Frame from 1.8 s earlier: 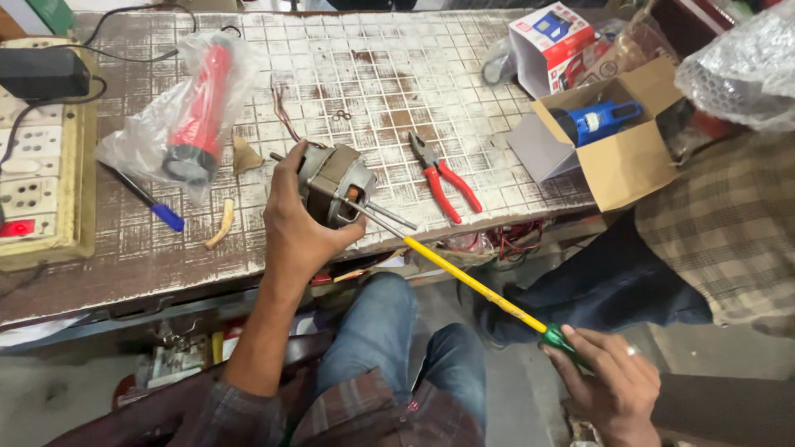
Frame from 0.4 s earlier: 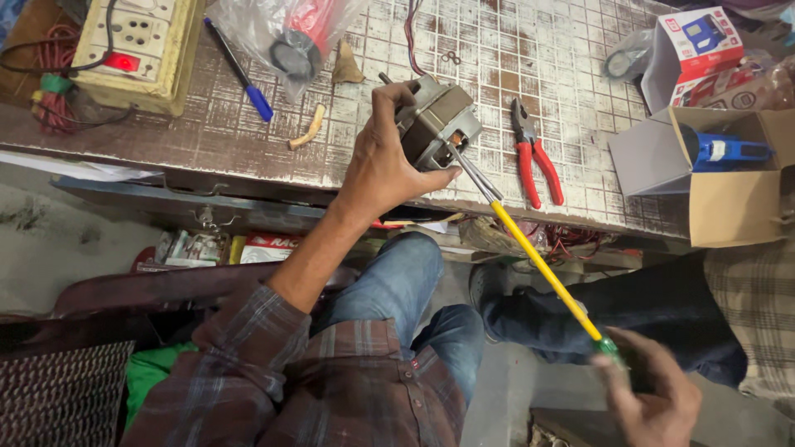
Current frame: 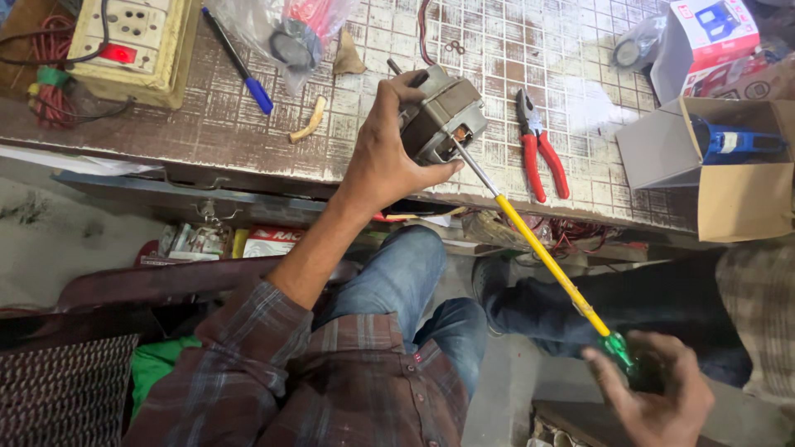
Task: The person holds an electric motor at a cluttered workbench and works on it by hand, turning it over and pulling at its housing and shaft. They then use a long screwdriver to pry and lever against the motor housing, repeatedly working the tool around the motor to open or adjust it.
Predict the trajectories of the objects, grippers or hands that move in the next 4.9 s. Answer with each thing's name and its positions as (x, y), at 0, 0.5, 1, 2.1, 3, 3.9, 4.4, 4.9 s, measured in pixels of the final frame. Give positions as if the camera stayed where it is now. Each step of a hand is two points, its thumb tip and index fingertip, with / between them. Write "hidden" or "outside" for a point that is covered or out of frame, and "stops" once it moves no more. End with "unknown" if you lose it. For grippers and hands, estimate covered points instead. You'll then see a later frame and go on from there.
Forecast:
left hand: (459, 166)/(418, 92) (458, 166)/(417, 93) (459, 165)/(417, 95) (458, 167)/(419, 94) (456, 168)/(415, 93) (455, 149)/(419, 92) stops
right hand: (607, 351)/(633, 337) (620, 347)/(633, 337) (599, 355)/(612, 338) (602, 351)/(634, 343) (602, 363)/(638, 354) (609, 360)/(642, 344) (624, 352)/(644, 346) (613, 352)/(626, 342)

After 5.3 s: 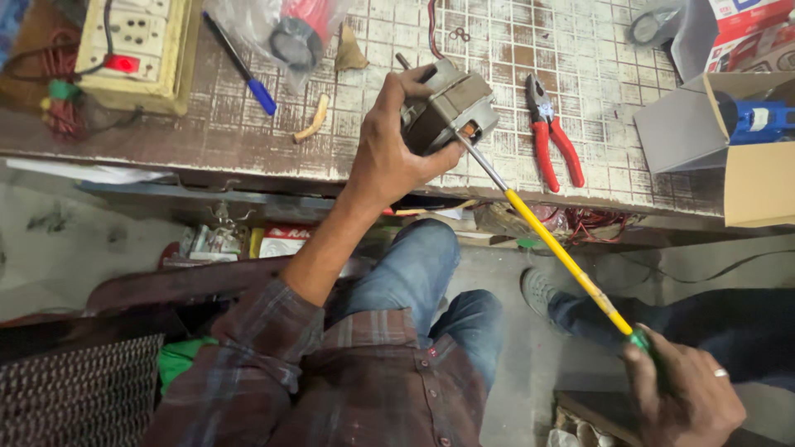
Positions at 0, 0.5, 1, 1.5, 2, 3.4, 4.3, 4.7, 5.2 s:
long yellow screwdriver with green handle: (569, 262) (564, 261) (554, 266) (558, 266) (559, 268) (552, 265) stops
right hand: (630, 343)/(647, 334) (627, 346)/(642, 331) (627, 341)/(630, 336) (626, 349)/(636, 335) (625, 350)/(631, 335) (617, 348)/(632, 331) (595, 361)/(629, 348) (616, 343)/(607, 342) (618, 348)/(610, 341)

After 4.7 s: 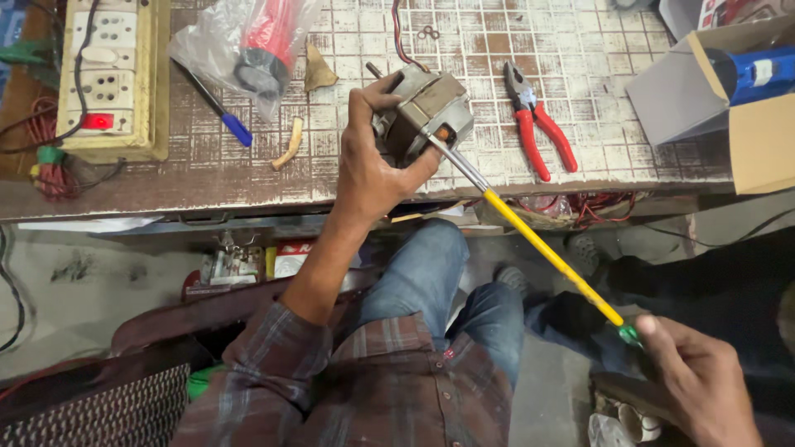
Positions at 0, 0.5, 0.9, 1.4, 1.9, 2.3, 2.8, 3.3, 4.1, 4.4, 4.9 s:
grey electric motor: (425, 113) (425, 112) (427, 115) (428, 112) (423, 114) (410, 119) (412, 119) (413, 119) (399, 107) (373, 95) (367, 93)
long yellow screwdriver with green handle: (553, 257) (557, 258) (558, 255) (574, 255) (562, 250) (545, 247) (544, 247) (535, 249) (602, 121) (581, 92) (583, 95)
left hand: (440, 144)/(393, 96) (439, 147)/(394, 97) (438, 148)/(394, 100) (441, 150)/(395, 99) (430, 157)/(394, 102) (413, 157)/(371, 110) (413, 160)/(375, 109) (420, 155)/(381, 106) (425, 144)/(368, 79) (390, 117)/(328, 73) (346, 107)/(313, 61)
right hand: (636, 328)/(627, 327) (637, 334)/(629, 327) (645, 322)/(654, 317) (662, 333)/(676, 319) (644, 330)/(668, 308) (628, 336)/(660, 320) (616, 329)/(654, 315) (608, 331)/(633, 311) (625, 193)/(646, 181) (605, 168)/(629, 149) (434, 147)/(444, 116)

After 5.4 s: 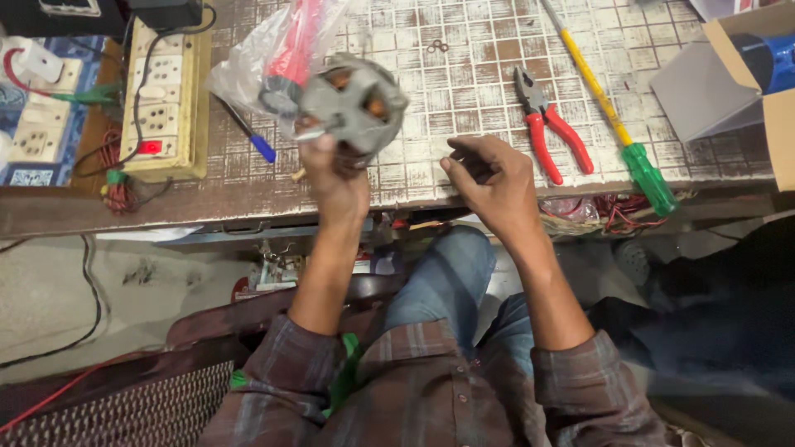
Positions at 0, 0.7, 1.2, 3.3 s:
grey electric motor: (352, 107) (418, 117) (431, 125) hidden
long yellow screwdriver with green handle: (599, 94) (599, 94) (599, 90) (538, 263)
left hand: (323, 131)/(312, 88) (453, 149)/(376, 109) (460, 164)/(389, 83) unknown
right hand: (445, 162)/(452, 142) (460, 153)/(472, 136) (624, 145)/(656, 130) (592, 332)/(609, 317)

